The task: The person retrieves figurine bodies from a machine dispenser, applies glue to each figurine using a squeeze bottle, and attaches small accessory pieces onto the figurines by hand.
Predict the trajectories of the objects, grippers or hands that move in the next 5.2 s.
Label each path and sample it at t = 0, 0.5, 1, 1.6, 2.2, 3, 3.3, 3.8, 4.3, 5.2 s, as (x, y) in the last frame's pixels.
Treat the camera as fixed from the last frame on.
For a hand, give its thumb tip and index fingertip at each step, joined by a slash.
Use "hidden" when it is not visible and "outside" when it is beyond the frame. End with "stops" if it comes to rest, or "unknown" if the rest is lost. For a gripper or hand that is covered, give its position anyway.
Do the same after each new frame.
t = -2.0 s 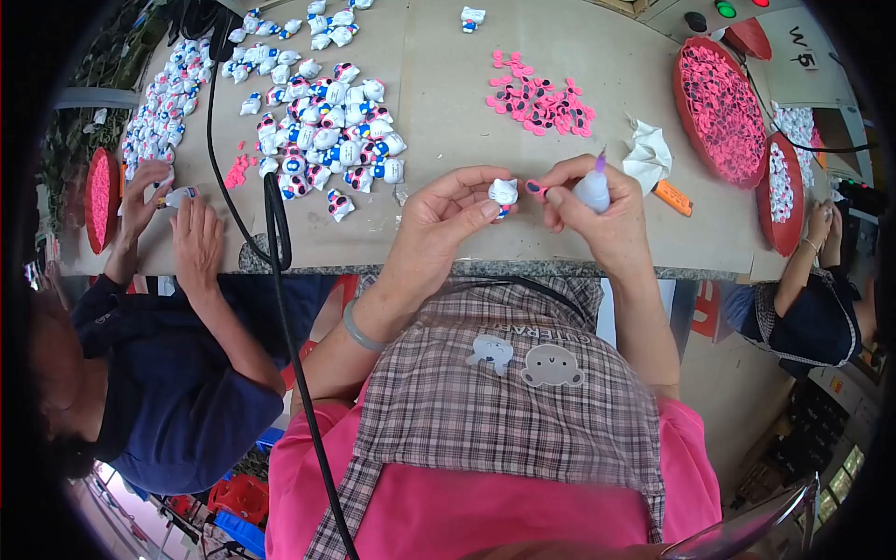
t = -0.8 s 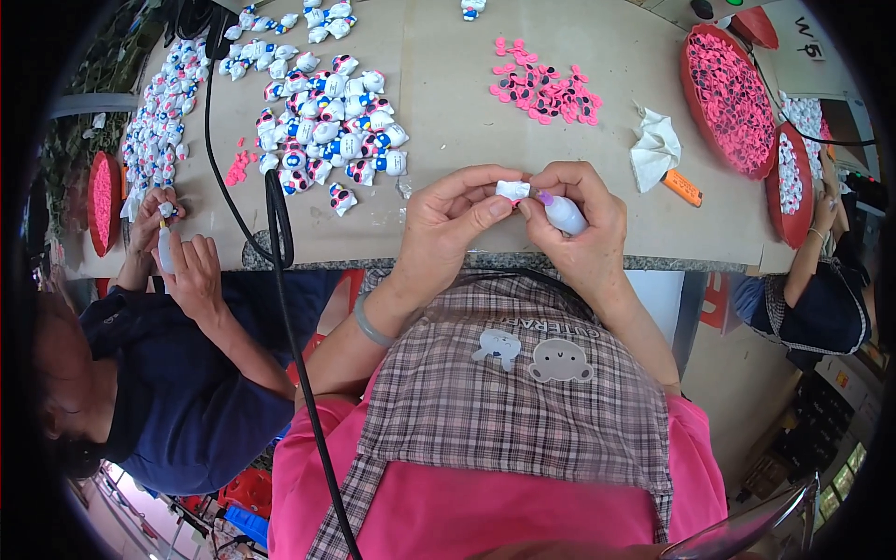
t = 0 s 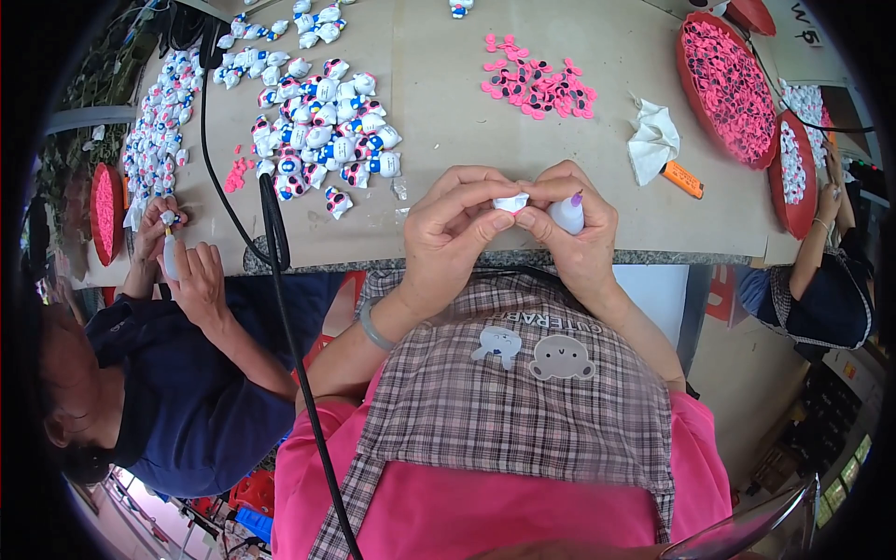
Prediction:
glue squeeze bottle with purple nozzle: (567, 214) (563, 201) (559, 204) (549, 207) (573, 181) (592, 185) (621, 172) (625, 187) (612, 198) (599, 200)
white and blue cat figurine: (510, 203) (508, 193) (501, 191) (505, 192) (293, 106) (373, 108) (408, 112) stops
white and blue cat figurine: (461, 6) (461, 6) (461, 6) (461, 6) (461, 6) (482, 14) (510, 134) (507, 184) stops
tiny pink sunglasses: hidden hidden (502, 200) hidden hidden hidden (417, 106) stops
left hand: (507, 217)/(511, 188) (503, 208)/(509, 179) (491, 201)/(502, 172) (497, 203)/(506, 180) (297, 115)/(289, 93) (480, 30)/(482, 4) (503, 139)/(513, 107) (507, 202)/(512, 156) stops
right hand: (518, 216)/(522, 189) (516, 206)/(517, 186) (510, 211)/(514, 181) (506, 207)/(512, 190) (534, 179)/(530, 162) (569, 185)/(574, 151) (605, 180)/(610, 154) (639, 188)/(647, 128) (611, 201)/(638, 145) (595, 206)/(623, 149)

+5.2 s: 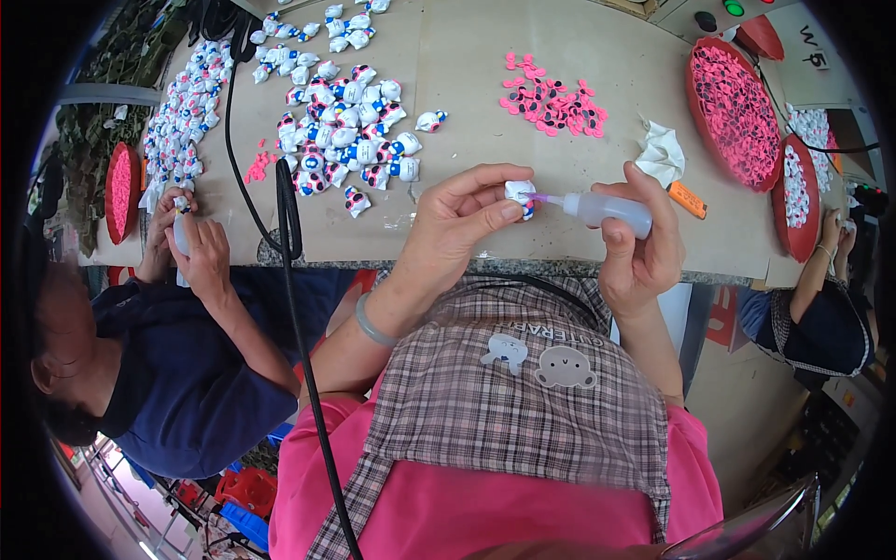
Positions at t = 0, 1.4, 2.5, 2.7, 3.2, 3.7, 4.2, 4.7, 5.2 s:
glue squeeze bottle with purple nozzle: (605, 211) (609, 211) (638, 164) (611, 152) (554, 131) (580, 157) (566, 191) (560, 196) (552, 213)
white and blue cat figurine: (521, 197) (517, 191) (503, 184) (493, 182) (469, 183) (480, 187) (502, 194) (502, 200) (504, 205)
tiny pink sunglasses: hidden hidden hidden hidden hidden (530, 168) (511, 203) (508, 208) (507, 214)
left hand: (518, 209)/(526, 171) (504, 194)/(522, 163) (490, 187)/(506, 156) (478, 188)/(495, 157) (457, 191)/(471, 160) (473, 199)/(484, 163) (498, 211)/(504, 174) (502, 215)/(509, 181) (501, 218)/(509, 188)
right hand: (601, 216)/(628, 165) (615, 215)/(634, 165) (620, 167)/(643, 144) (589, 151)/(604, 138) (541, 132)/(555, 120) (544, 165)/(542, 159) (528, 201)/(526, 196) (519, 204)/(524, 201) (515, 214)/(531, 194)

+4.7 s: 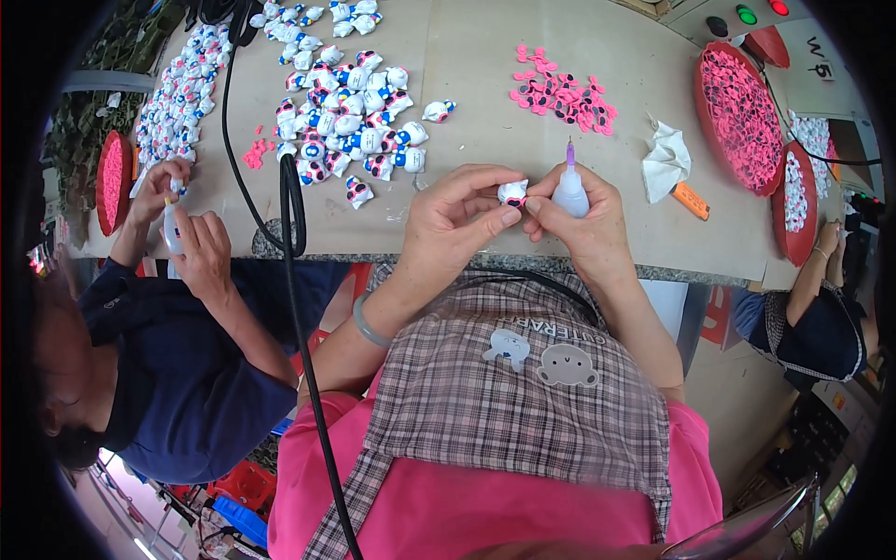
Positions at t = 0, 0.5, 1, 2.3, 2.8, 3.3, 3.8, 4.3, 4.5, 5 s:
glue squeeze bottle with purple nozzle: (570, 193) (561, 209) (556, 208) (562, 238) (575, 201) (572, 212) (599, 198) (596, 189) stops
white and blue cat figurine: (512, 195) (514, 200) (508, 198) (521, 212) (522, 197) (524, 195) (285, 99) hidden hidden hidden
tiny pink sunglasses: (517, 203) (516, 210) (510, 207) (528, 224) (522, 199) hidden hidden hidden hidden hidden
left hand: (511, 210)/(520, 175) (510, 213)/(518, 183) (505, 210)/(511, 180) (514, 222)/(524, 196) (515, 214)/(524, 173) (516, 210)/(526, 184) (296, 102)/(287, 87) (366, 10)/outside (369, 7)/(369, 4) (374, 36)/(376, 20)
right hand: (528, 200)/(533, 197) (524, 210)/(540, 189) (520, 207)/(537, 183) (528, 224)/(536, 199) (545, 198)/(537, 193) (533, 203)/(544, 196) (562, 184)/(567, 183) stops

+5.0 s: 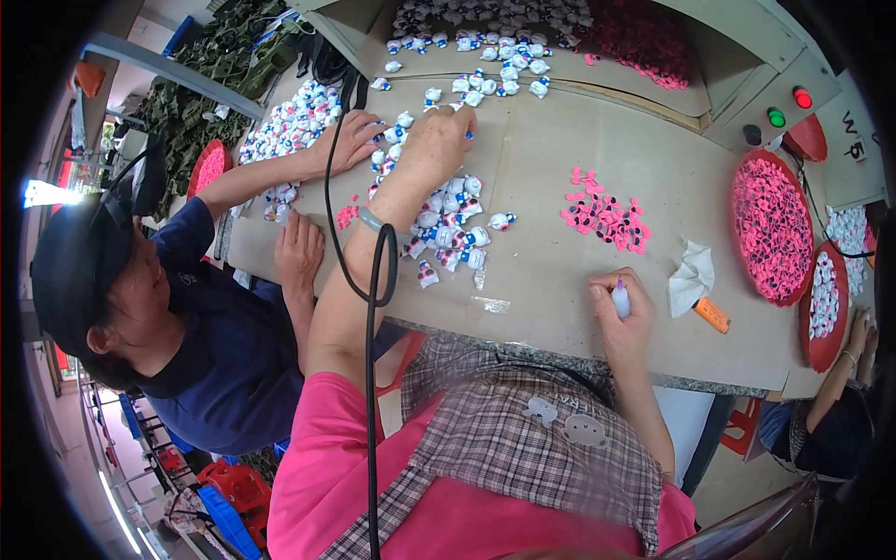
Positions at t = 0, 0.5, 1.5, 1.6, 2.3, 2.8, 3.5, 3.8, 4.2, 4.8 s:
glue squeeze bottle with purple nozzle: (620, 300) (624, 295) (643, 323) (644, 324) (624, 334) stops
white and blue cat figurine: (468, 133) (542, 264) (565, 306) (565, 307) (557, 307) (554, 304) stops
left hand: (463, 138)/(466, 124) (529, 266)/(549, 238) (546, 303)/(559, 291) (547, 305)/(562, 290) (553, 320)/(554, 292) (552, 318)/(552, 290) (552, 315)/(555, 288) (550, 310)/(556, 287) (545, 309)/(556, 287) (544, 303)/(553, 281)
right hand: (595, 289)/(597, 289) (615, 300)/(627, 279) (657, 329)/(668, 289) (657, 330)/(668, 291) (623, 341)/(652, 304) (615, 340)/(645, 306) stops

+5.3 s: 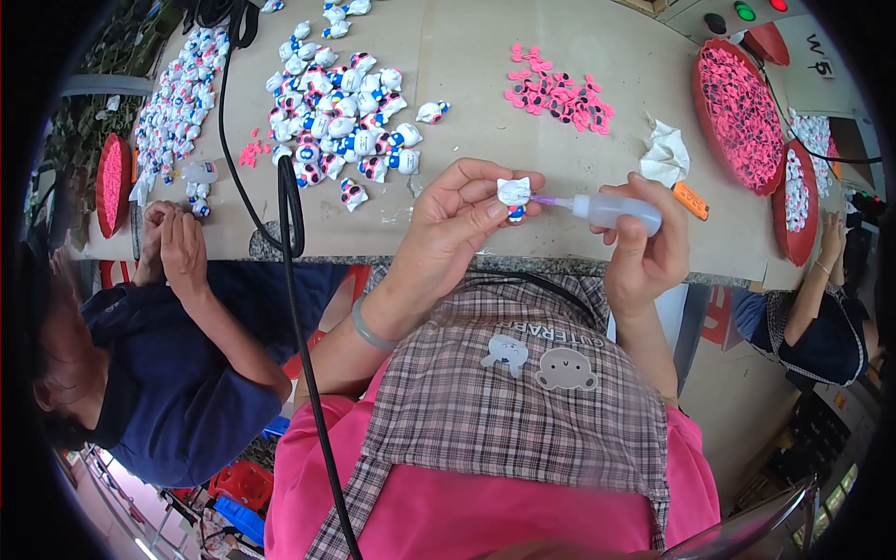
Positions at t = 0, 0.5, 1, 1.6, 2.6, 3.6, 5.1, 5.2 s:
glue squeeze bottle with purple nozzle: (615, 211) (651, 149) (606, 132) (594, 200) (577, 220) (575, 238) (601, 183) (599, 182)
white and blue cat figurine: (514, 197) (508, 196) (511, 198) (527, 200) (523, 207) (523, 218) hidden hidden
left hand: (503, 200)/(511, 176) (498, 202)/(506, 175) (500, 202)/(511, 177) (516, 209)/(529, 179) (515, 217)/(526, 189) (513, 230)/(519, 207) (308, 55)/(309, 31) (313, 43)/(315, 18)
right hand: (620, 212)/(634, 179) (623, 146)/(636, 135) (597, 130)/(606, 123) (555, 213)/(554, 200) (533, 219)/(551, 192) (522, 230)/(534, 206) (569, 177)/(561, 177) (569, 175)/(561, 176)

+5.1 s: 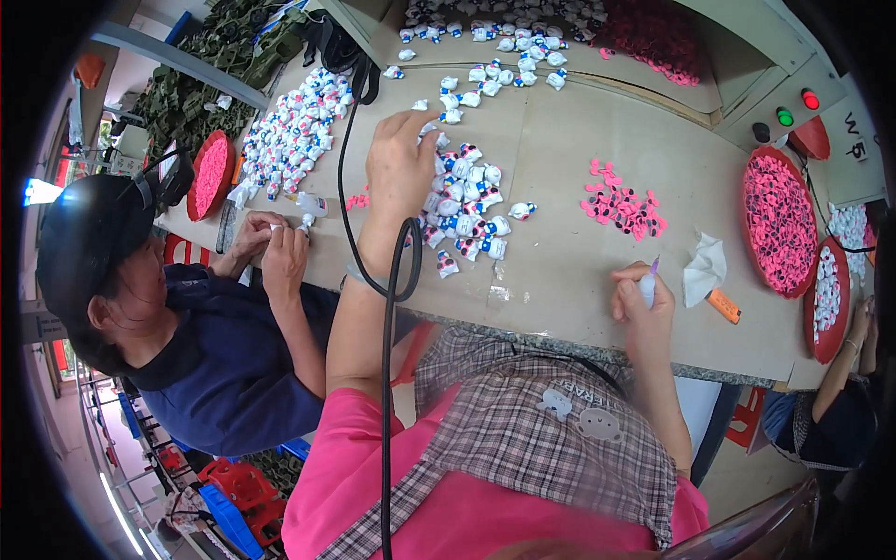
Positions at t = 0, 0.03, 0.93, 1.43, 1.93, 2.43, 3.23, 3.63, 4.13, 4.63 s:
glue squeeze bottle with purple nozzle: (648, 287) (647, 286) (649, 290) (670, 300) (657, 311) stops
white and blue cat figurine: (421, 106) (426, 109) (584, 243) (589, 286) (589, 289) (588, 288) (581, 284) stops
left hand: (431, 134)/(435, 113) (437, 125)/(441, 103) (579, 255)/(592, 223) (578, 285)/(593, 266) (578, 290)/(592, 270) (578, 288)/(592, 269) (575, 289)/(582, 268) (574, 281)/(583, 263) (573, 280)/(590, 266) (567, 276)/(584, 262)
right hand: (624, 280)/(618, 279) (624, 279)/(618, 278) (646, 284)/(650, 262) (675, 300)/(685, 265) (658, 315)/(677, 276) (653, 313)/(672, 276) (645, 314)/(670, 279) (645, 308)/(667, 279) (650, 311)/(673, 279) (654, 312)/(677, 277)

